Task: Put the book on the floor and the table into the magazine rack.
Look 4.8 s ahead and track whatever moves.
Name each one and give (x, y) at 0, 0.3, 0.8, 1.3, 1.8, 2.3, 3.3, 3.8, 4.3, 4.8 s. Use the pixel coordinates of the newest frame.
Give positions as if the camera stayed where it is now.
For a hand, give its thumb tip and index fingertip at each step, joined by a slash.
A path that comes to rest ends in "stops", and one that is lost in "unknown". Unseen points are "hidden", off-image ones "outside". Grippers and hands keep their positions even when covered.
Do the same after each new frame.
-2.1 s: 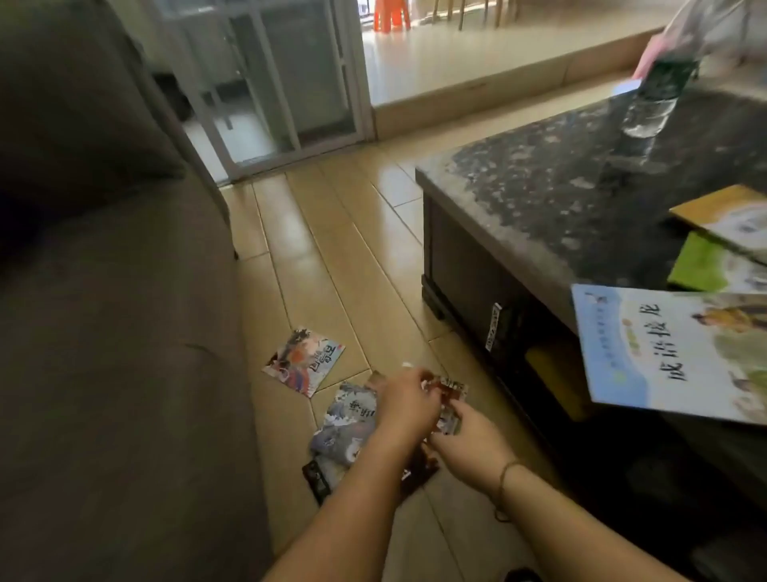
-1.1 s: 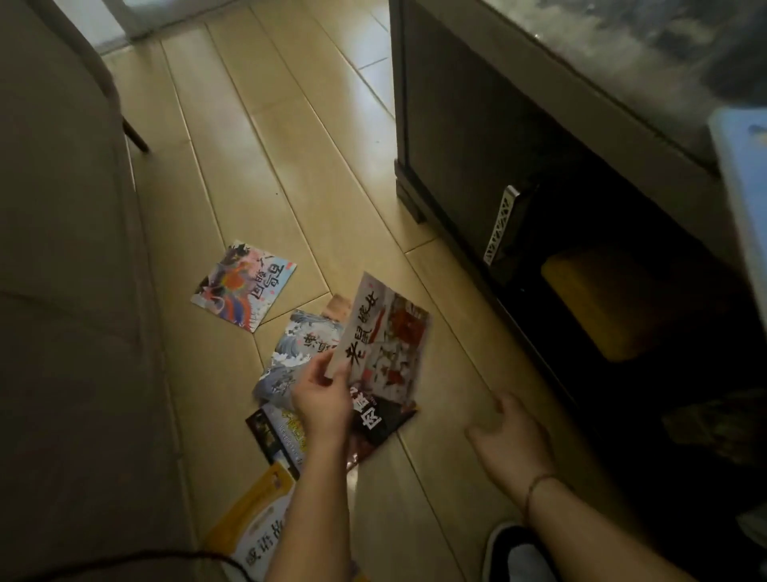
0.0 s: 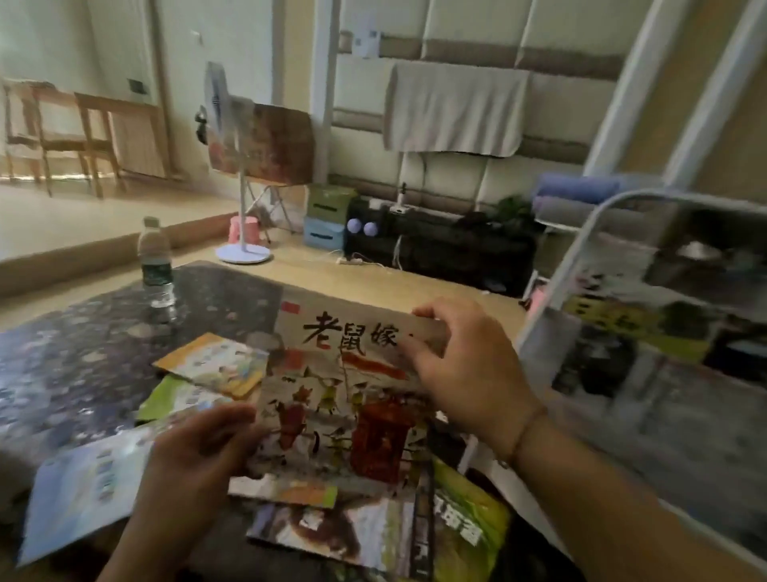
white and red picture book (老鼠嫁女): (348, 390) (579, 370) (666, 256) (627, 304) (616, 316) (620, 307) stops
gray picture book (精卫填海): hidden hidden hidden hidden hidden hidden outside outside outside (344, 337)
left hand: (264, 435)/(262, 421) (472, 388)/(482, 386) (615, 254)/(601, 234) (590, 313)/(581, 269) (586, 338)/(571, 314) (425, 363)/(433, 341) outside outside outside (262, 388)/(272, 387)
right hand: (396, 334)/(402, 321) (607, 332)/(619, 286) (691, 233)/(721, 194) (653, 290)/(676, 261) (647, 314)/(655, 276) (418, 351)/(419, 320) outside outside outside (386, 341)/(379, 331)

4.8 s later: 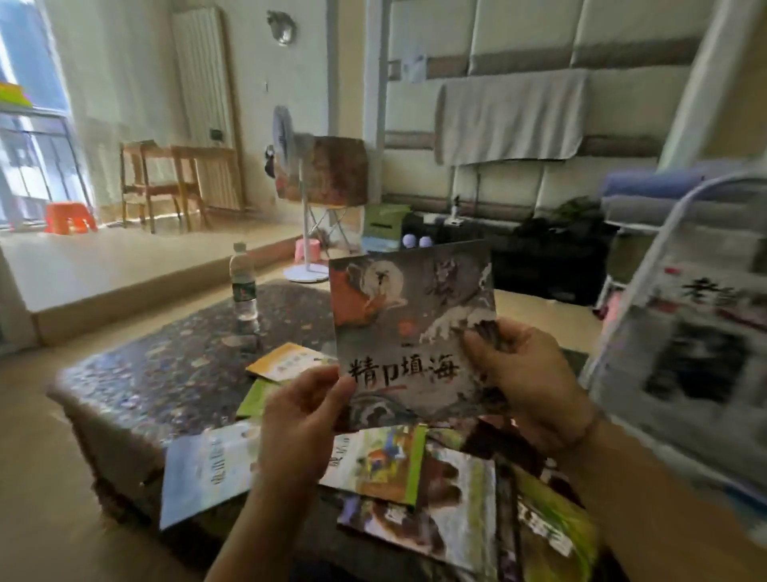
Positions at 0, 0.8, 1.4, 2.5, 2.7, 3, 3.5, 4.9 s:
gray picture book (精卫填海): (417, 336) outside outside outside outside stops
left hand: (350, 379)/(359, 377) outside outside outside outside (556, 371)/(557, 327) (47, 581)/(38, 571) outside
right hand: (461, 335)/(453, 327) outside outside outside outside (541, 381)/(551, 325) outside/(23, 554) outside

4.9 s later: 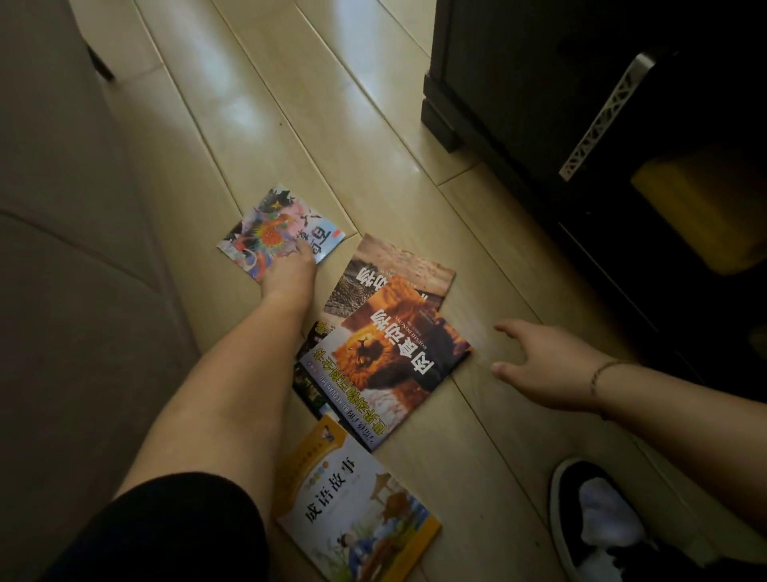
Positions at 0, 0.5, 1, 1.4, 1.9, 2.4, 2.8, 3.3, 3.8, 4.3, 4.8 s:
colorful phoenix picture book (百鸟朝凤): (280, 235) (396, 217) (529, 318) hidden hidden hidden hidden hidden hidden hidden hidden
left hand: (287, 271)/(296, 235) (337, 239)/(350, 224) (497, 316)/(483, 267) outside unknown
right hand: (487, 360)/(489, 314) (497, 261)/(481, 292) (518, 309)/(507, 297) unknown

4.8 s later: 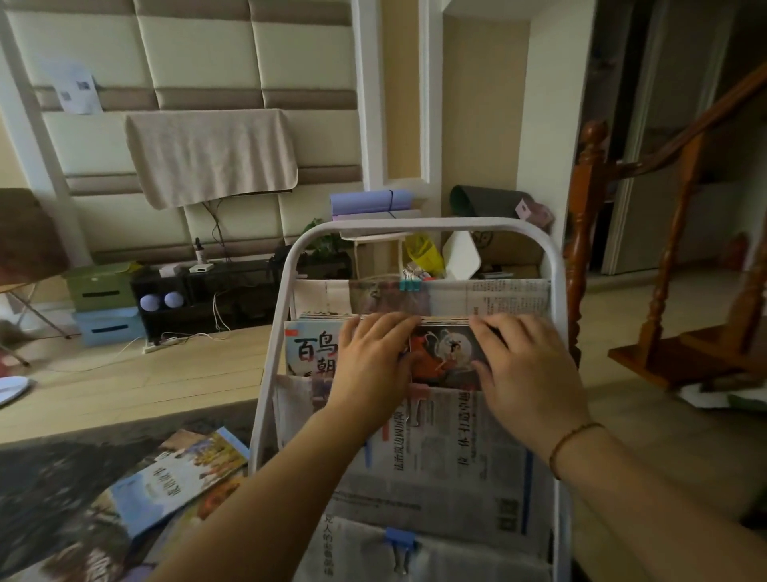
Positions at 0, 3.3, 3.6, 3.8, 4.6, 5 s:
green insect book (昆虫世界): hidden hidden hidden hidden (425, 371) (438, 429)

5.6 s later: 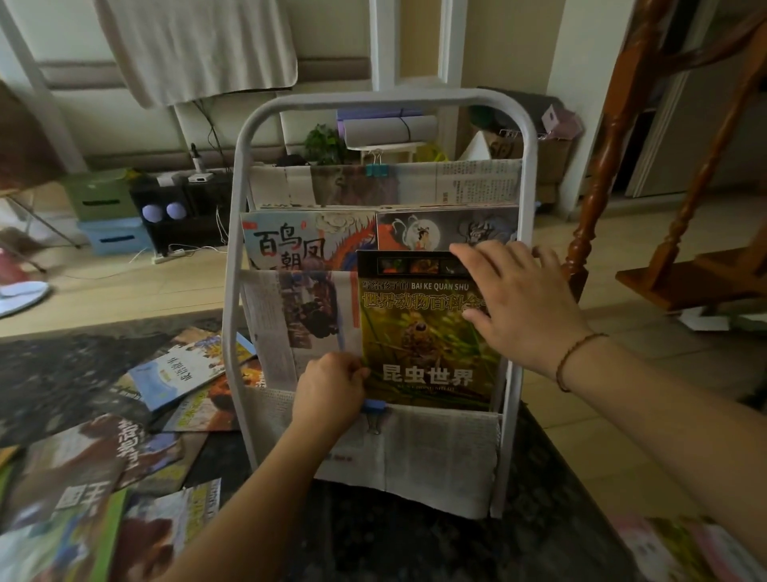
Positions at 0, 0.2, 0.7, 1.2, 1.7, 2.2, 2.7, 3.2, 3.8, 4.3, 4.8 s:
green insect book (昆虫世界): (429, 334) (434, 340) (451, 341) (427, 373) stops
left hand: (365, 366)/(370, 374) (366, 373)/(374, 380) (369, 378)/(371, 382) (326, 393)/(323, 377) outside unknown
right hand: (462, 312)/(458, 246) (471, 310)/(460, 243) (480, 308)/(457, 242) (416, 316)/(412, 247) outside unknown

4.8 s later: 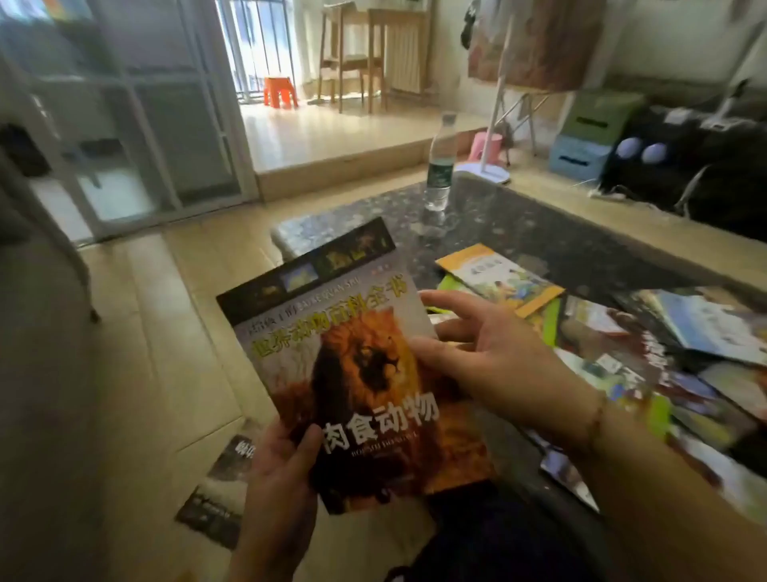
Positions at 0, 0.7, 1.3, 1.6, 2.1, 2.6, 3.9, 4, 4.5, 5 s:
lion cover book (肉食动物): (357, 370) outside hidden hidden hidden hidden hidden hidden hidden hidden
left hand: (324, 420)/(322, 389) outside unknown

